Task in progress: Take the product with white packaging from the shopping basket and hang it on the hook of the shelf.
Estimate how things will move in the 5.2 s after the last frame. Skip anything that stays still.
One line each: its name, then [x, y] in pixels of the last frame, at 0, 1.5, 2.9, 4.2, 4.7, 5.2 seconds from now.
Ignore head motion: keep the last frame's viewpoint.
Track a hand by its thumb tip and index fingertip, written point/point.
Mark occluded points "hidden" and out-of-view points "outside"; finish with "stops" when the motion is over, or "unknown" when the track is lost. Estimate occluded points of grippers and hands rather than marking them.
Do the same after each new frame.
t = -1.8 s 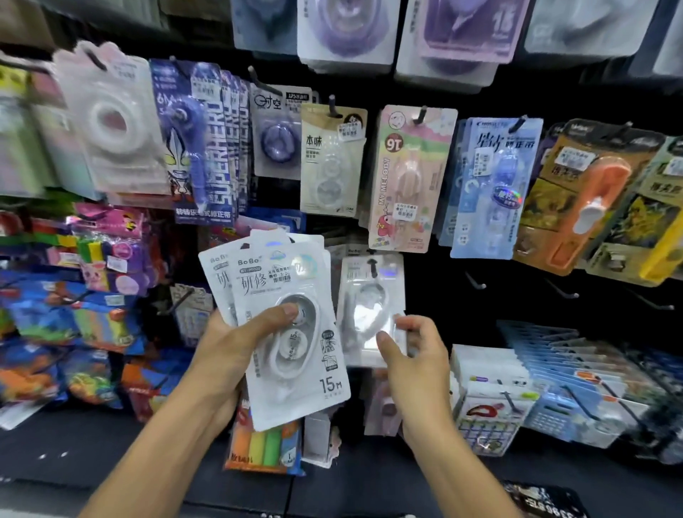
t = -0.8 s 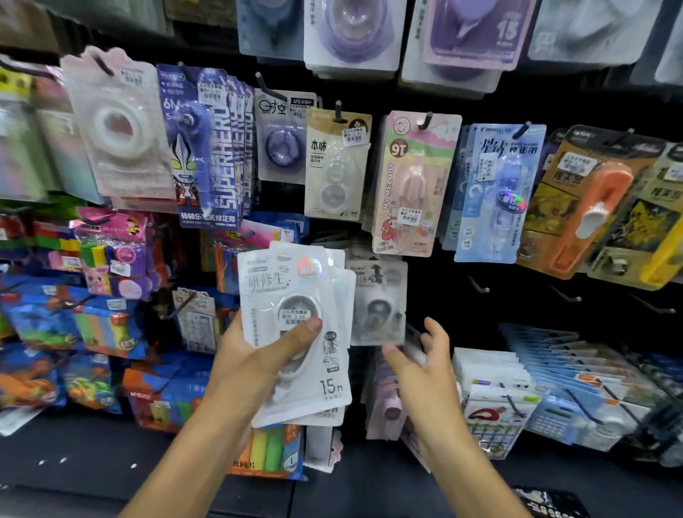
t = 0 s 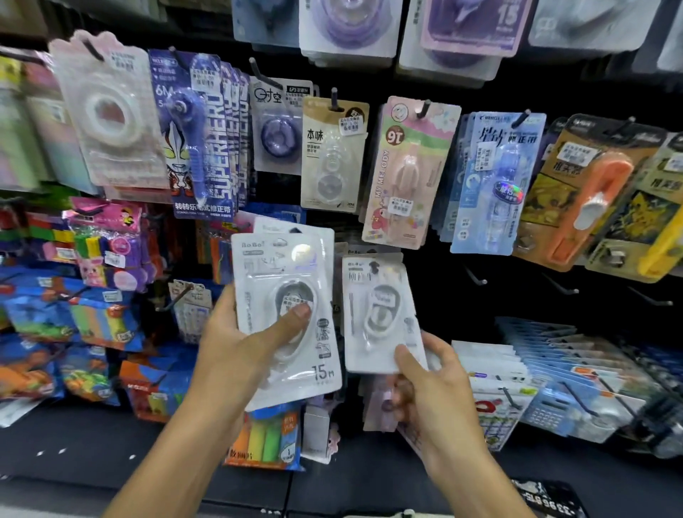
white correction tape pack with price sticker: [288, 317] [374, 332] [365, 304] [350, 294] stops
left hand: [305, 316]/[282, 278] [327, 292]/[321, 249] [319, 317]/[309, 254] outside outside [391, 503]/[381, 495]
right hand: [393, 350]/[402, 331] [374, 340]/[386, 298] [384, 351]/[385, 301] outside outside outside

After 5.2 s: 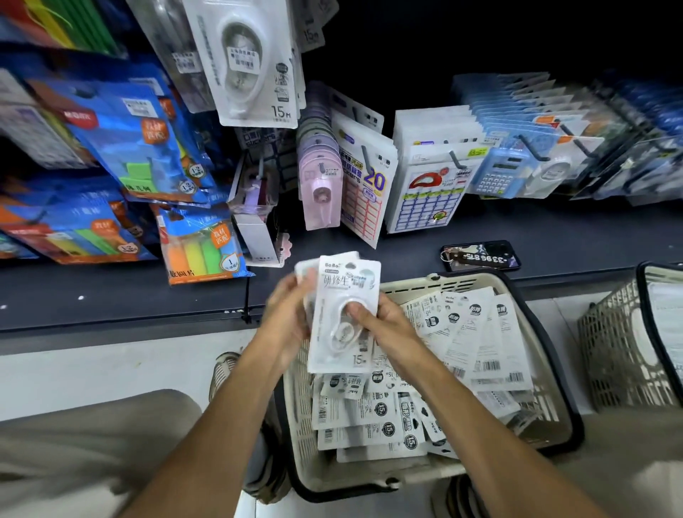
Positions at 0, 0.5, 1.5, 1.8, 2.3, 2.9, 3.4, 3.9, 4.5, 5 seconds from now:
stack of white correction tape packs: [341, 315] [318, 333] [331, 340] [331, 343] [335, 349] [335, 345] [334, 294] [82, 42] outside [101, 65]
white correction tape pack: hidden [416, 316] [406, 319] [408, 304] [367, 357] [340, 344] [334, 293] hidden hidden hidden
white correction tape pack: hidden hidden hidden hidden hidden [419, 345] [379, 289] [312, 74] [234, 46] outside
white correction tape pack: hidden hidden hidden hidden hidden hidden hidden [106, 57] [18, 78] [129, 78]
left hand: [324, 279]/[318, 276] [314, 301]/[307, 294] [347, 322]/[328, 310] [348, 324]/[326, 306] [364, 321]/[370, 337] [356, 330]/[321, 307] [361, 277]/[333, 258] outside outside outside
right hand: [342, 310]/[341, 300] [366, 341]/[358, 347] [438, 325]/[422, 308] [414, 268]/[409, 275] [364, 292]/[366, 294] [416, 342]/[430, 354] [364, 290]/[378, 254] [267, 52]/outside [233, 31]/outside [201, 8]/outside

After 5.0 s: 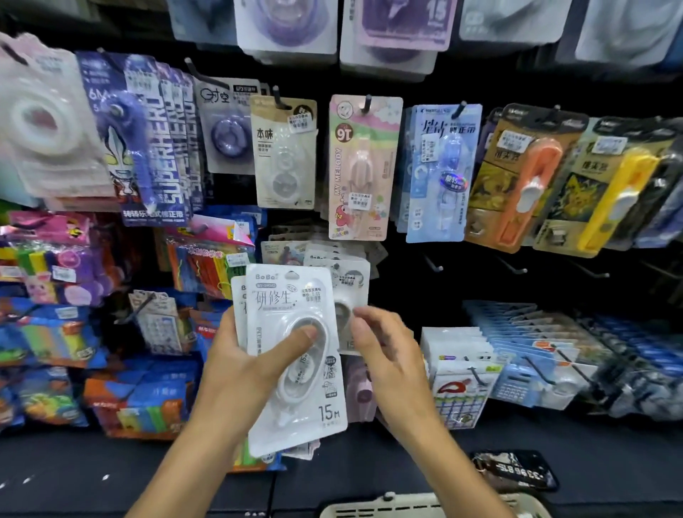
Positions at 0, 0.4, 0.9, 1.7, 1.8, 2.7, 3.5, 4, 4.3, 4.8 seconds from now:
stack of white correction tape packs: [290, 358] [360, 362] [382, 351] [378, 342] [383, 345] [377, 332] [368, 322] [445, 329] [457, 325] outside
white correction tape pack: [296, 358] [418, 329] [436, 307] [461, 323] [442, 299] [434, 299] hidden hidden hidden hidden
white correction tape pack: hidden hidden hidden hidden hidden [343, 334] [420, 309] [396, 264] stops
left hand: [316, 337]/[279, 301] [377, 329]/[369, 313] [399, 327]/[373, 302] [387, 314]/[366, 297] [392, 316]/[370, 299] [387, 315]/[356, 294] [341, 310]/[349, 288] [361, 330]/[355, 291] [360, 340]/[356, 284] [401, 477]/[402, 439]
right hand: [341, 326]/[345, 306] [429, 341]/[430, 324] [467, 338]/[466, 334] [489, 344]/[497, 329] [472, 345]/[493, 326] [456, 327]/[473, 310] [455, 323]/[478, 304] [451, 342]/[473, 303] [467, 330]/[476, 308] outside

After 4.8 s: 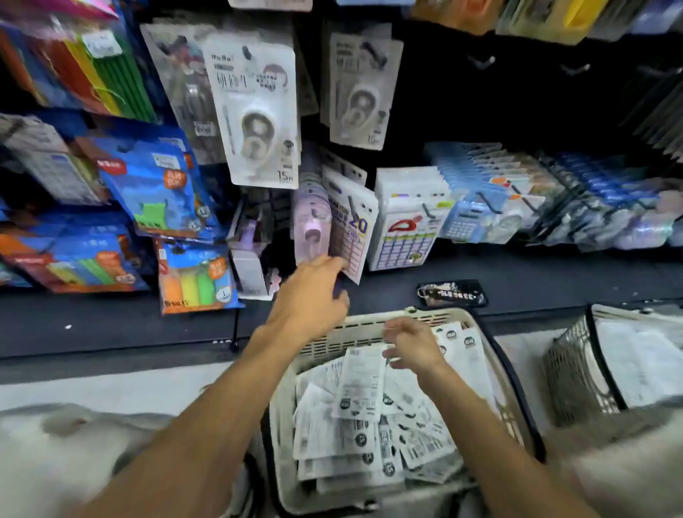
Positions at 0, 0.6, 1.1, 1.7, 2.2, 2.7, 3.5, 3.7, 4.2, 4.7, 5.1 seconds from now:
stack of white correction tape packs: hidden [349, 333] [329, 312] [358, 327] [324, 314] [340, 316] [329, 332] [322, 334] [324, 322] [341, 313] [342, 316]
white correction tape pack: hidden hidden hidden hidden [393, 351] [347, 321] [332, 335] [328, 338] hidden hidden hidden
white correction tape pack: hidden [468, 349] [468, 349] [468, 349] [468, 349] [468, 349] [457, 347] [429, 312] [374, 308] [354, 307] [355, 310]
left hand: [341, 292]/[345, 264] [358, 365]/[339, 331] [339, 337]/[340, 331] [371, 342]/[356, 316] [333, 336]/[318, 326] [350, 292]/[353, 310] [341, 334]/[320, 317] [340, 336]/[319, 317] [350, 324]/[338, 312] [358, 323]/[338, 305] [363, 322]/[331, 302]
right hand: [387, 336]/[382, 328] [376, 311]/[368, 316] [401, 355]/[389, 355] [383, 313]/[366, 326] [406, 359]/[409, 348] [357, 304]/[358, 275] [429, 364]/[466, 342] [428, 326]/[419, 314] [369, 329]/[369, 318] [403, 378]/[383, 331] [454, 344]/[447, 348]

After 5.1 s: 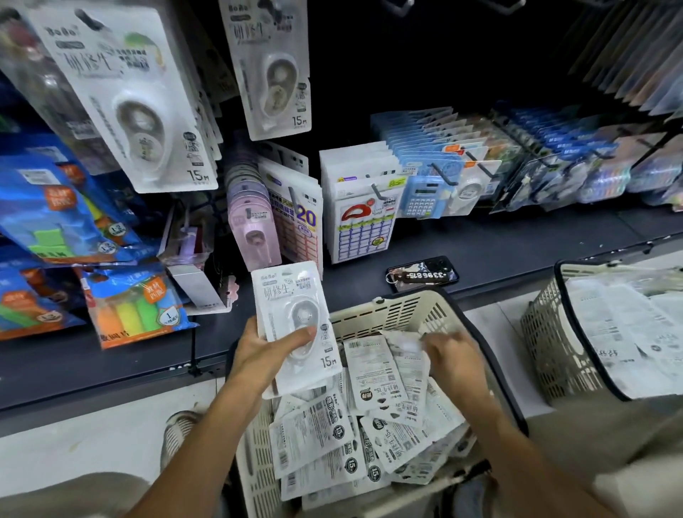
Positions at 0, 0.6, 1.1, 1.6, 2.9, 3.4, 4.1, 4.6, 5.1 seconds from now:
stack of white correction tape packs: [297, 327] [304, 299] [274, 259] [101, 70] [166, 153] [129, 126] [123, 112] [105, 98] [11, 76]
white correction tape pack: [297, 327] [297, 303] hidden hidden hidden hidden hidden hidden hidden
white correction tape pack: [410, 368] [444, 294] [351, 266] [306, 111] outside hidden hidden hidden hidden
white correction tape pack: hidden hidden hidden [101, 70] [207, 85] [296, 107] [282, 81] outside hidden
white correction tape pack: hidden hidden hidden hidden hidden [107, 110] [102, 98] [135, 73] [292, 94]
left hand: [319, 332]/[285, 312] [327, 309]/[296, 278] [329, 282]/[301, 248] [103, 70]/[102, 56] [163, 97]/[183, 94] [161, 133]/[148, 104] [166, 120]/[119, 84] [123, 65]/[143, 63] [32, 61]/[27, 38]
right hand: [426, 333]/[419, 338] [462, 228]/[449, 227] [375, 224]/[381, 206] [313, 111]/[315, 81] [213, 89]/[267, 32] [304, 110]/[320, 82] [291, 115]/[315, 66] [216, 111]/[241, 51] [338, 121]/[321, 76]

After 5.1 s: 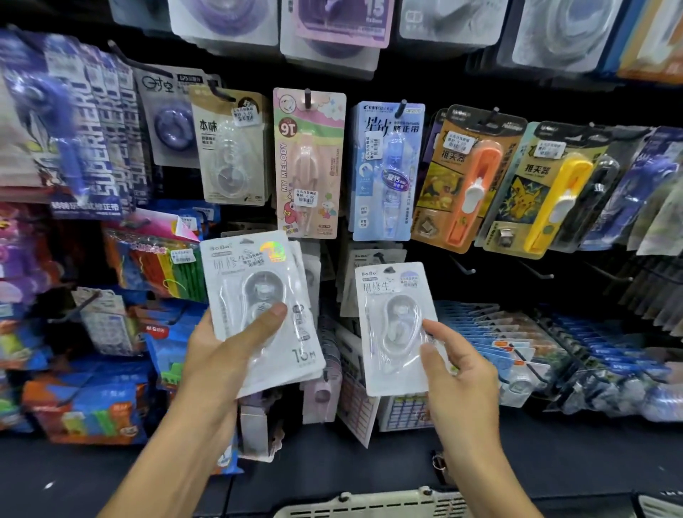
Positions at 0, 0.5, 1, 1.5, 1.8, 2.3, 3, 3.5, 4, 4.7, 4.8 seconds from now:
stack of white correction tape packs: [263, 312] [315, 336] [304, 330] [306, 330] [346, 340] [393, 340] [373, 295] [351, 284] [367, 281] [349, 278] [347, 278]
white correction tape pack: [398, 328] [383, 285] hidden hidden hidden hidden hidden hidden hidden hidden hidden
white correction tape pack: [263, 312] [317, 331] [404, 321] [390, 315] [394, 271] hidden hidden hidden hidden hidden hidden
left hand: [284, 316]/[268, 287] [333, 324]/[323, 310] [295, 320]/[297, 306] [297, 317]/[300, 301] [342, 333]/[346, 316] [328, 339]/[319, 300] [319, 343]/[313, 287] [312, 340]/[309, 284] [313, 345]/[311, 290] [311, 352]/[309, 295] [312, 355]/[311, 296]
right hand: [423, 344]/[418, 319] [339, 355]/[357, 326] [443, 335]/[435, 329] [399, 351]/[408, 319] [346, 350]/[362, 312] [393, 343]/[402, 309] [368, 285]/[380, 260] [353, 286]/[356, 265] [374, 255]/[373, 249] [363, 260]/[366, 261] [363, 259]/[363, 264]

